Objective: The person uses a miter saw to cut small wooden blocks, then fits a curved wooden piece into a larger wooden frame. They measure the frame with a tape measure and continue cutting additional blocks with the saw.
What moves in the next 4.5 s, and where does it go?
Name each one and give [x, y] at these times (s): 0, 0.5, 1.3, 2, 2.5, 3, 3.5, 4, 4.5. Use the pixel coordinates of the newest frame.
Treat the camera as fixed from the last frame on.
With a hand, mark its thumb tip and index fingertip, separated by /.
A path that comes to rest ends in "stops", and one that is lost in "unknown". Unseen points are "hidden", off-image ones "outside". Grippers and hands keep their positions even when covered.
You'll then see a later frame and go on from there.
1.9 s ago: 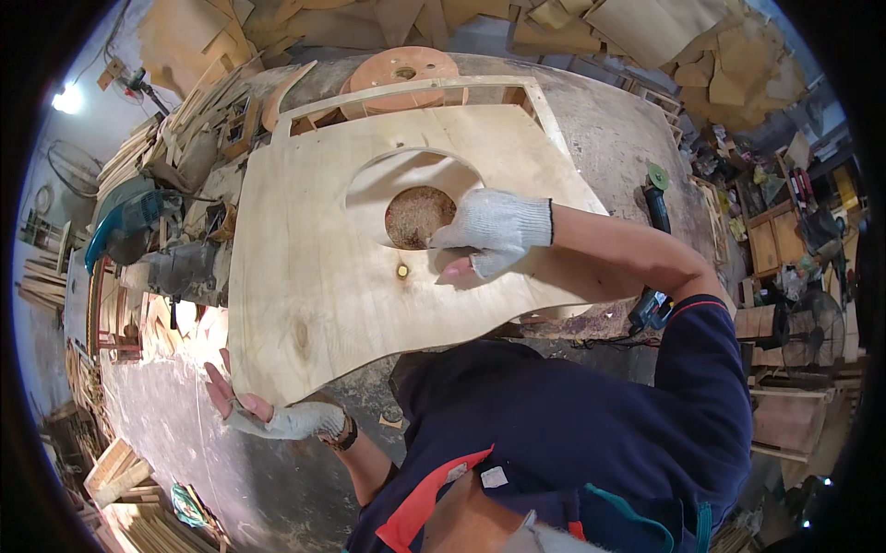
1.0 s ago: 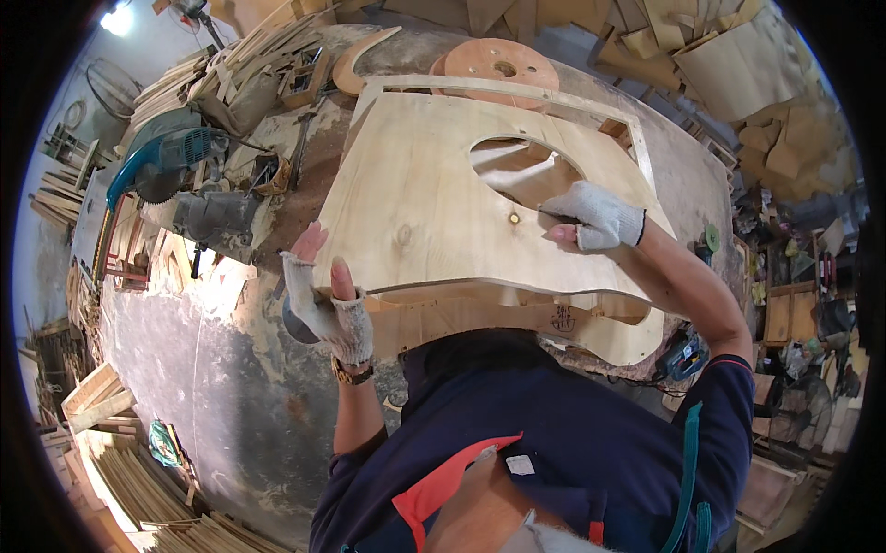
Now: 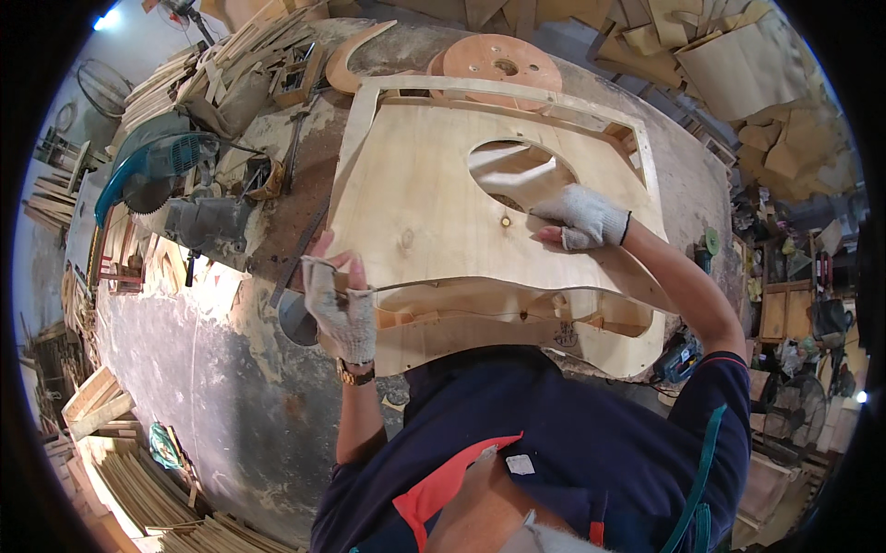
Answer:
plywood panel with round hole: [487, 207] [488, 230] [482, 248] [479, 256] stops
left hand: [354, 260]/[347, 259] [381, 293]/[368, 278] [390, 299]/[379, 288] [381, 300]/[366, 289] [377, 302]/[360, 289] [381, 308]/[366, 293] [380, 308]/[366, 288] [391, 305]/[374, 287] [389, 300]/[375, 282]
right hand: [540, 238]/[540, 225] [532, 259]/[533, 243] [514, 271]/[519, 253] [499, 264]/[503, 252] [562, 202]/[572, 190] [582, 179]/[597, 162] [562, 159]/[577, 139] [542, 167]/[558, 148] [540, 183]/[551, 166]

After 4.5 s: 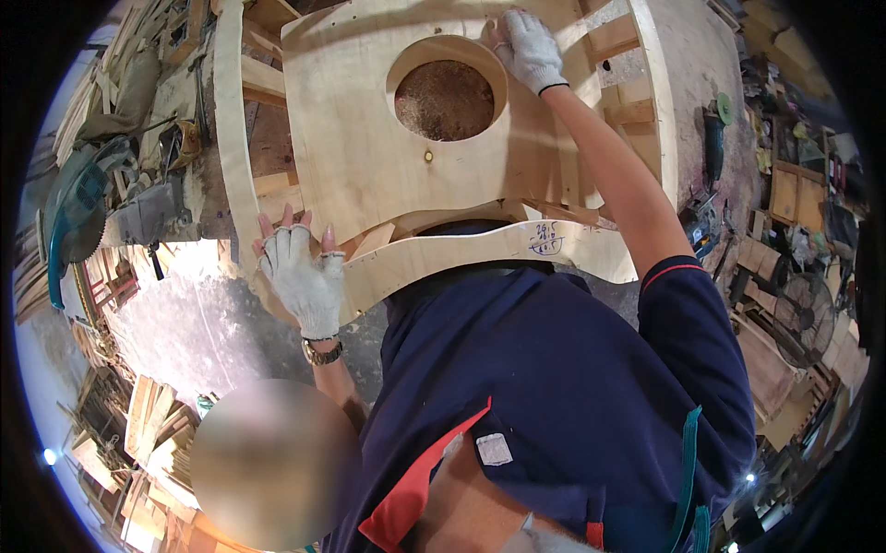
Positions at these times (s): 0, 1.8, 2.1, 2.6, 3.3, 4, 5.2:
plywood panel with round hole: [431, 142] [427, 151] [429, 146] [411, 134] [402, 131] [393, 121] [421, 123]
left hand: [326, 231]/[306, 216] [405, 220]/[425, 154] [410, 205]/[411, 146] [462, 218]/[426, 213] [464, 209]/[405, 186] [389, 213]/[320, 184] [393, 166]/[343, 127]
right hand: [493, 37]/[505, 16] [508, 205]/[445, 170] [504, 196]/[445, 158] [413, 147]/[435, 119] [400, 145]/[438, 140] [364, 139]/[418, 145] [395, 86]/[424, 58]

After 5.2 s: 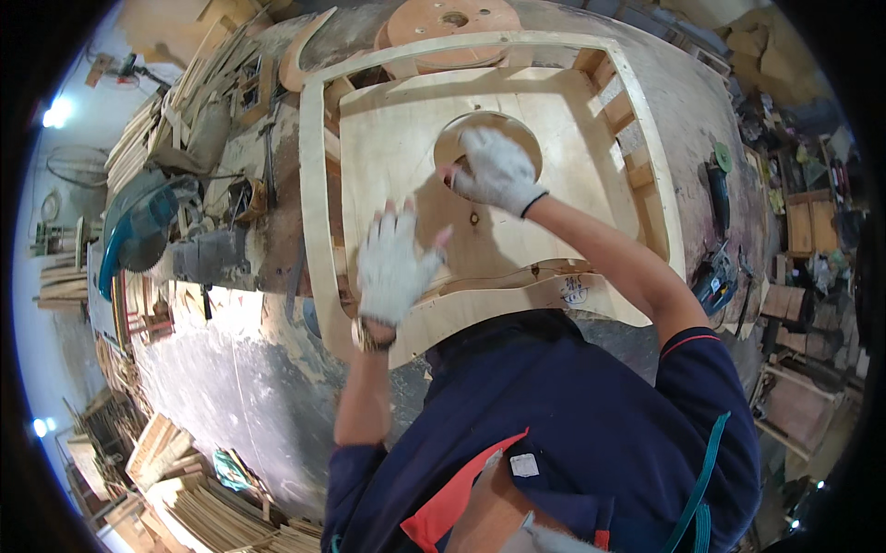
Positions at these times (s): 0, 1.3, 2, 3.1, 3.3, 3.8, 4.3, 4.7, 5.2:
plywood panel with round hole: [471, 200] [472, 228] [474, 232] [485, 215] [476, 216] stops
left hand: [448, 236]/[405, 202] [429, 149]/[413, 134] [432, 144]/[413, 114] [483, 223]/[489, 189] [484, 211]/[488, 177] [509, 138]/[490, 110] [441, 171]/[420, 142] [410, 199]/[413, 167] [343, 202]/[381, 180]
right hand: [448, 171]/[470, 149] [544, 142]/[565, 113] [526, 123]/[547, 94] [515, 217]/[512, 173] [493, 185]/[490, 162] [426, 290]/[416, 270] [427, 298]/[416, 281] [419, 334]/[405, 299] [384, 350]/[380, 311]

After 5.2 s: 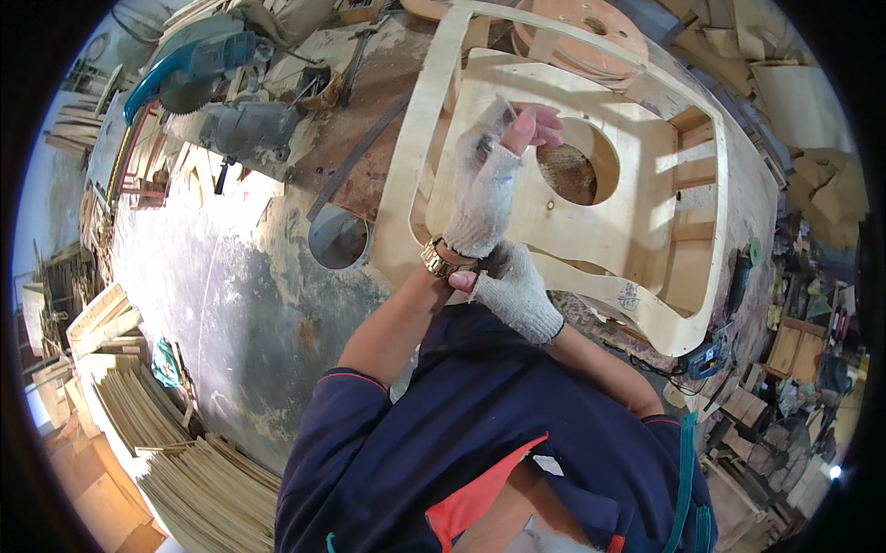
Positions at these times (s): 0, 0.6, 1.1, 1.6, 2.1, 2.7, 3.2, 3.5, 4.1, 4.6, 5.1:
long steel ruler: [368, 142] [390, 138] [378, 91] [268, 161] [222, 91] [770, 332] [750, 370] [749, 367] [750, 367] [746, 380] [751, 374]
left hand: [516, 109]/[545, 114] [353, 206]/[334, 189] [327, 205]/[314, 224] [175, 324]/[158, 314] [223, 341]/[188, 334] [521, 305]/[527, 237] [508, 307]/[524, 252] [507, 311]/[524, 253] [510, 315]/[526, 253] [519, 323]/[525, 263] [513, 313]/[523, 259]
right hand: [446, 281]/[448, 241] [503, 247]/[509, 228] [547, 208]/[548, 195] [451, 208]/[441, 191] [163, 159]/[193, 172] unknown

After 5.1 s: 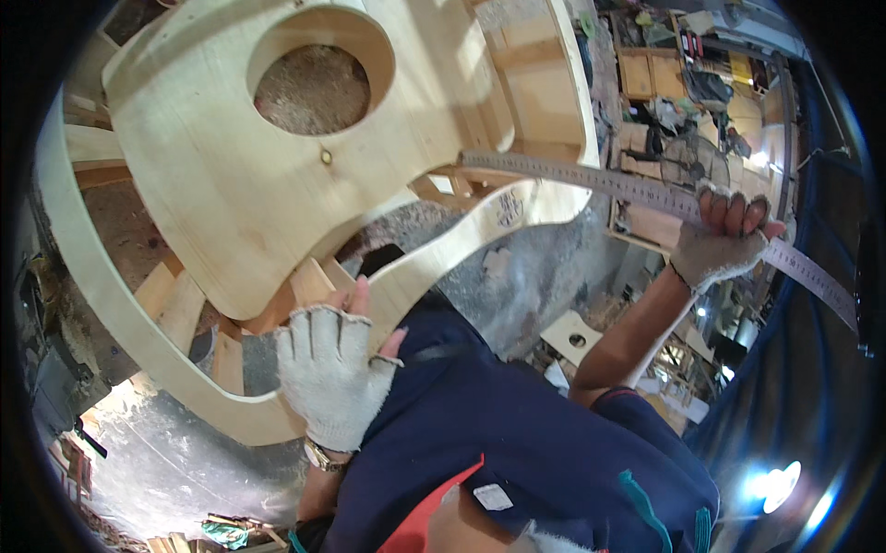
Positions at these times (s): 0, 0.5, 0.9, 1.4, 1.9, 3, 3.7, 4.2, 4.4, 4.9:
right hand: [786, 229]/[746, 230] [787, 236]/[748, 236] [789, 236]/[749, 235] [790, 237]/[751, 236] [787, 234]/[751, 234] [777, 216]/[743, 218] [774, 214]/[740, 213] [774, 196]/[741, 208] stops

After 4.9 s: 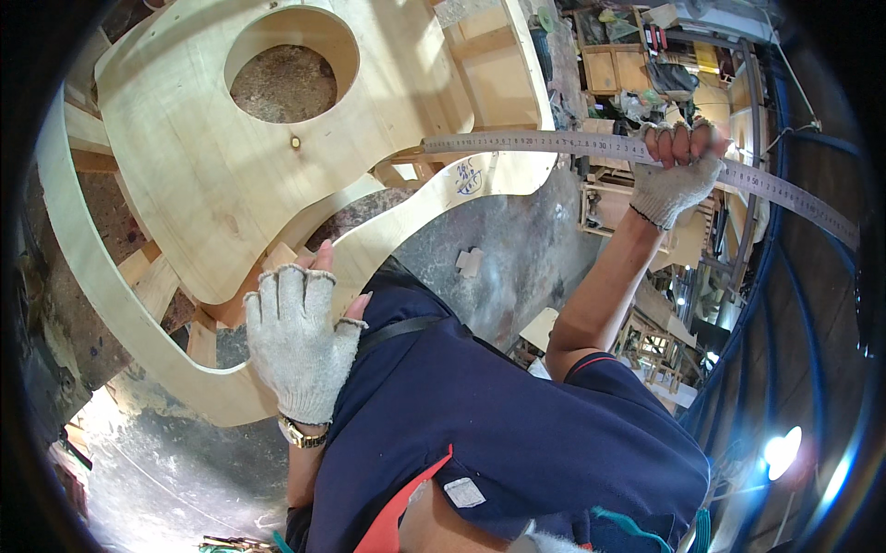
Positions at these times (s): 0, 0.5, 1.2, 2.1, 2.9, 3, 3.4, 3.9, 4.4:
long steel ruler: [634, 149] [634, 100] hidden hidden hidden hidden outside [550, 40] hidden
left hand: [360, 298]/[320, 241] [361, 295]/[324, 241] [344, 268]/[281, 231] [344, 271]/[279, 235] [348, 274]/[285, 243] [346, 272]/[283, 242] [313, 255]/[259, 233] [287, 260]/[242, 240] [147, 233]/[86, 249]
right hand: [731, 143]/[695, 157] [735, 95]/[695, 99] unknown

